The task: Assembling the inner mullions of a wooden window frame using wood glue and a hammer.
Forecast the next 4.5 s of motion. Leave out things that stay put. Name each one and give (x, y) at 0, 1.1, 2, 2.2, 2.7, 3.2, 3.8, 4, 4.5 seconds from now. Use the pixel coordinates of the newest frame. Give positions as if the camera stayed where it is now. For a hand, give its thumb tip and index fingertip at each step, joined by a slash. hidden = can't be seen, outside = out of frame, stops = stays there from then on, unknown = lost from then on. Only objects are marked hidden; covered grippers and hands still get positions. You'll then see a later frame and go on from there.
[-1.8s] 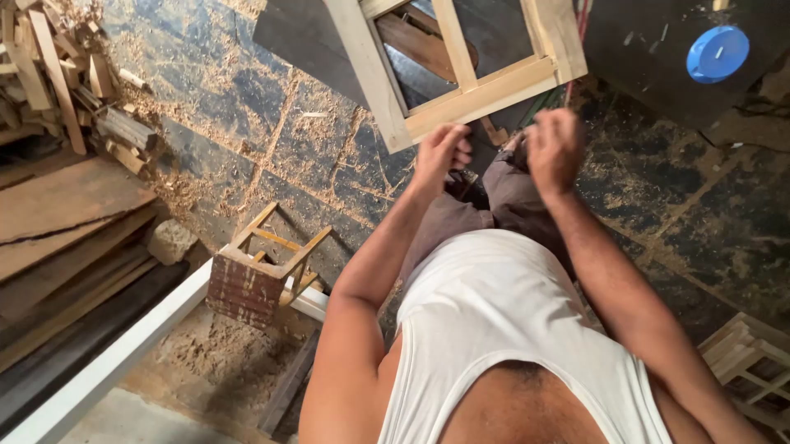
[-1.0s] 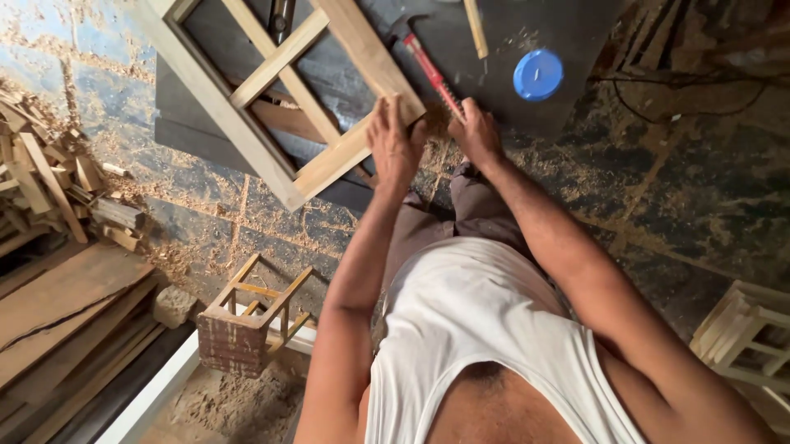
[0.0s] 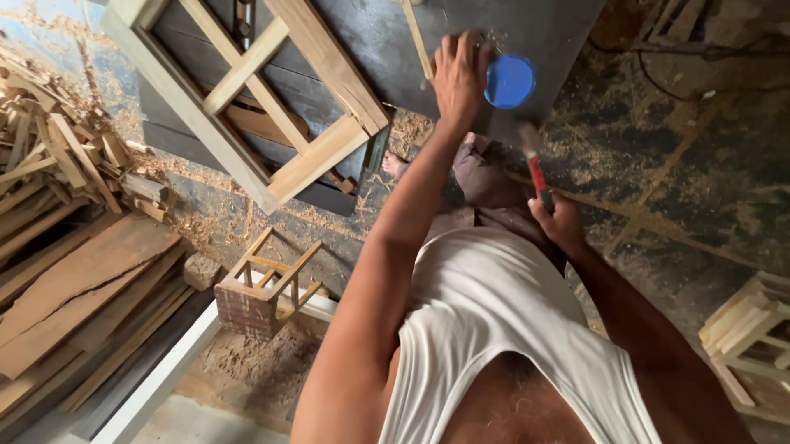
red-handled claw hammer: (536, 170) (389, 155) (312, 205) (294, 199) (242, 168) (238, 169) (250, 152) (262, 158) (254, 154)
left hand: (484, 52)/(470, 36) (238, 162)/(237, 158) (238, 124)/(233, 122) (240, 125)/(235, 122) (234, 120)/(235, 120) (234, 118)/(234, 115) (222, 116)/(223, 94) (220, 119)/(218, 96) (213, 120)/(216, 96)
right hand: (529, 203)/(539, 204) (391, 186)/(405, 181) (309, 239)/(323, 244) (291, 236)/(307, 232) (246, 208)/(258, 186) (239, 202)/(249, 183) (246, 186)/(257, 174) (260, 182)/(270, 164) (253, 188)/(261, 169)

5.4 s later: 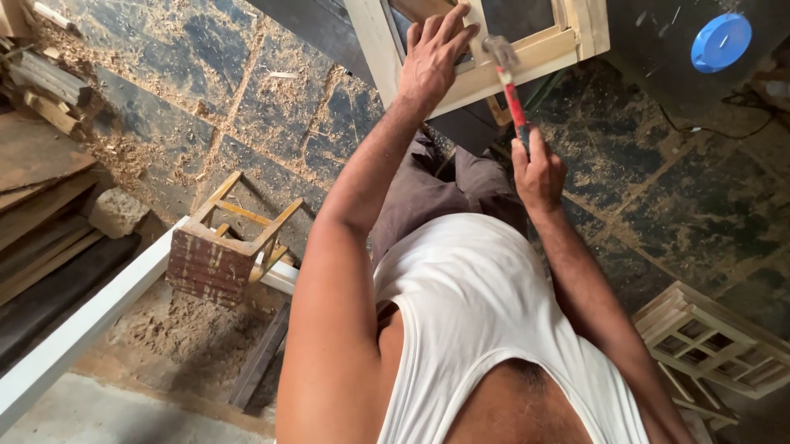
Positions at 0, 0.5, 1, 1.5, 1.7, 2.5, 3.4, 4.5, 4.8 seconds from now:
red-handled claw hammer: (513, 105) (571, 117) (600, 125) (610, 132) (609, 136) (655, 160) (751, 166) stops
wooden window frame with cross mullions: (475, 19) (471, 4) outside outside outside outside outside (394, 41) (413, 39)
small wooden stick with block end: (496, 107) (496, 107) (496, 107) (496, 107) (496, 107) (496, 107) (496, 107) (523, 82) (521, 77)
left hand: (453, 49)/(473, 24) (444, 61)/(454, 41) (448, 58)/(465, 53) (419, 49)/(462, 40) (439, 56)/(473, 49) (469, 134)/(460, 131) (471, 120)/(476, 120) (385, 167)/(392, 168) (395, 169)/(394, 165)
right hand: (515, 139)/(528, 121) (549, 149)/(543, 141) (566, 160)/(559, 154) (562, 168)/(554, 165) (560, 174)/(553, 170) (572, 185)/(580, 189) (599, 58)/(593, 47) (546, 113)/(548, 94) (539, 102)/(545, 86)

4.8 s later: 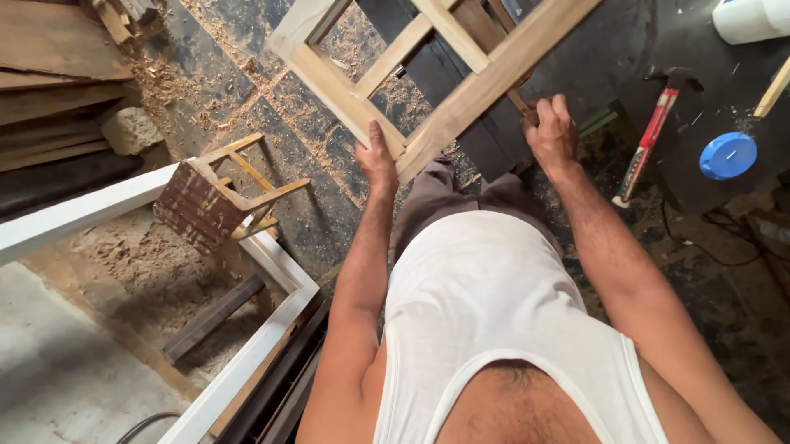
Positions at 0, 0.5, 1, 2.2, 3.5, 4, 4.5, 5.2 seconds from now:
red-handled claw hammer: (652, 131) (652, 131) (705, 167) outside (753, 211) (766, 164) (788, 125) (765, 126)
wooden window frame with cross mullions: (432, 15) (473, 16) (558, 51) stops
small wooden stick with block end: (520, 104) (528, 118) (638, 135) stops
left hand: (372, 123)/(376, 129) (395, 115)/(399, 116) (502, 112)/(502, 117) (729, 160)/(740, 153) (587, 88)/(589, 85) (602, 92)/(604, 88) (594, 87)/(598, 80) (580, 85)/(595, 76)
right hand: (524, 118)/(533, 104) (534, 136)/(553, 120) (606, 192)/(618, 198) (666, 280)/(667, 287) (653, 238)/(659, 240) (670, 206)/(685, 185) (667, 170)/(689, 140) (658, 170)/(678, 139)

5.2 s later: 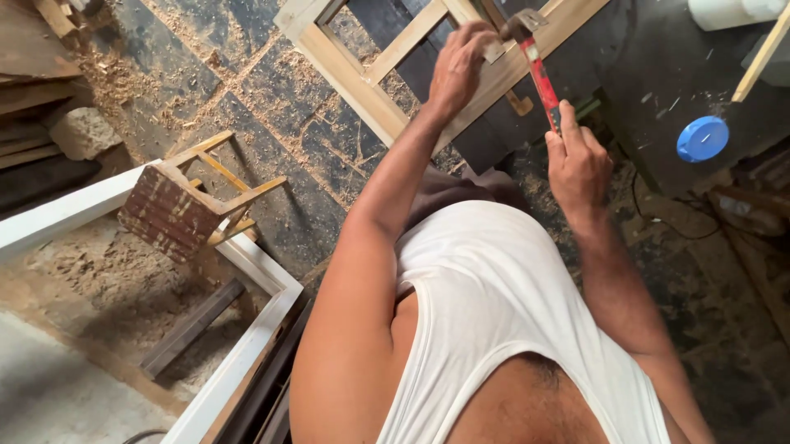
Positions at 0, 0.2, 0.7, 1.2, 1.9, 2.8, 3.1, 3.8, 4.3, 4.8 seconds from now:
red-handled claw hammer: (546, 89) (540, 86) (524, 90) (533, 89) (556, 107) (512, 91) (508, 100) (507, 97) stops
wooden window frame with cross mullions: (442, 5) (442, 5) (437, 1) (433, 0) (434, 6) (420, 12) stops
left hand: (480, 49)/(493, 38) (458, 55)/(477, 29) (465, 66)/(468, 35) (480, 119)/(463, 42) (465, 122)/(458, 50) (470, 119)/(451, 50) stops
right hand: (549, 136)/(564, 102) (541, 130)/(558, 97) (535, 130)/(551, 97) (535, 129)/(549, 98) (559, 147)/(575, 117) (527, 131)/(534, 99) stops

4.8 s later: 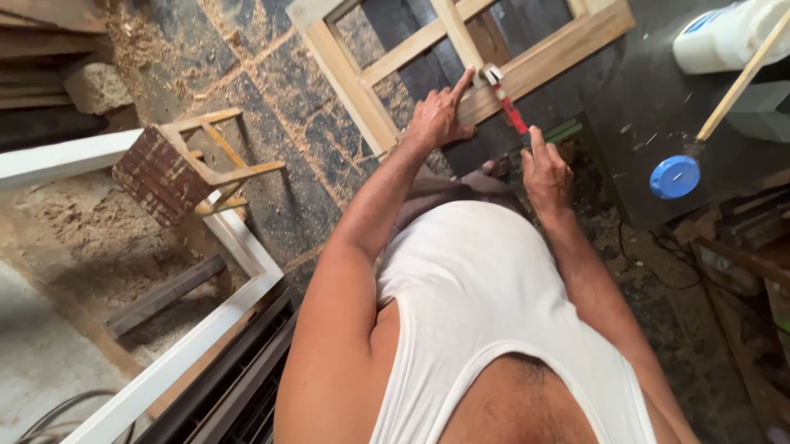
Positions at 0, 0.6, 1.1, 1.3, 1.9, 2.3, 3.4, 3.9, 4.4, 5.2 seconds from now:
red-handled claw hammer: (515, 117) (611, 116) (618, 114) (625, 110) (473, 0) (473, 1) (614, 101) (702, 148) stops
wooden window frame with cross mullions: (449, 20) (453, 12) (457, 20) (461, 23) (450, 26) (452, 34) hidden hidden hidden (492, 92)
small wooden stick with block end: (513, 120) (513, 120) (513, 120) (513, 120) (513, 120) (513, 120) (513, 120) (516, 130) (585, 67) (629, 94)
left hand: (472, 136)/(471, 67) (476, 129)/(477, 70) (476, 137)/(482, 78) (472, 144)/(481, 81) (466, 148)/(481, 86) (466, 151)/(484, 90) unknown
right hand: (524, 154)/(535, 127) (583, 141)/(587, 146) (594, 136)/(594, 141) (595, 144)/(606, 130) (488, 38)/outside (497, 43)/(502, 8) (579, 120)/(608, 111) (503, 149)/(524, 132) (561, 99)/(588, 85) (657, 221)/(663, 225)

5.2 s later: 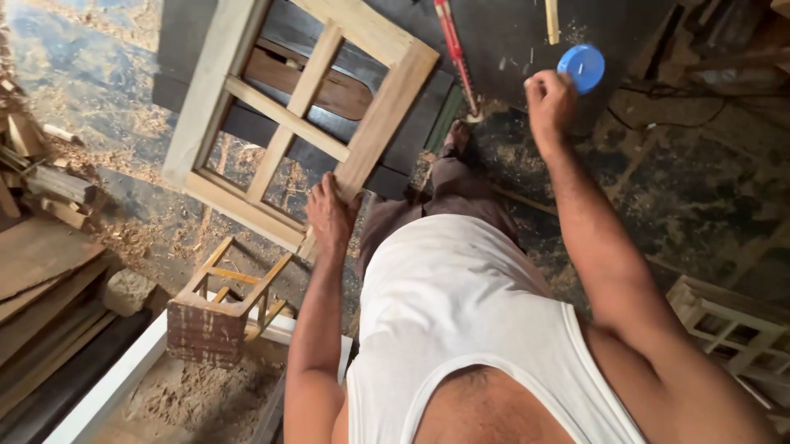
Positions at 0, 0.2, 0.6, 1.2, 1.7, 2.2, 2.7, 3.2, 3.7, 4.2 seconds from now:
red-handled claw hammer: (453, 43) (453, 43) (453, 43) (453, 43) (453, 43) (453, 43) (453, 43) (453, 43) outside (350, 121)
wooden window frame with cross mullions: (293, 121) (300, 113) (304, 116) (278, 127) (274, 119) (278, 117) (271, 136) stops
small wooden stick with block end: (378, 30) (392, 25) (418, 17) (418, 17) (418, 17) outside (402, 8) stops
left hand: (363, 200)/(331, 175) (369, 195)/(336, 171) (366, 204)/(333, 179) (362, 184)/(326, 167) (365, 171)/(327, 152) (377, 168)/(339, 147) (396, 161)/(384, 130) (351, 145)/(352, 135) (295, 106)/(294, 108) (298, 110)/(300, 113)
right hand: (526, 81)/(534, 80) (575, 45)/(579, 43) (583, 7)/(583, 5) outside (459, 41)/(450, 38) (450, 3)/(443, 7) (412, 125)/(398, 118) (452, 56)/(447, 34) (501, 12)/(501, 4) (394, 126)/(377, 99)

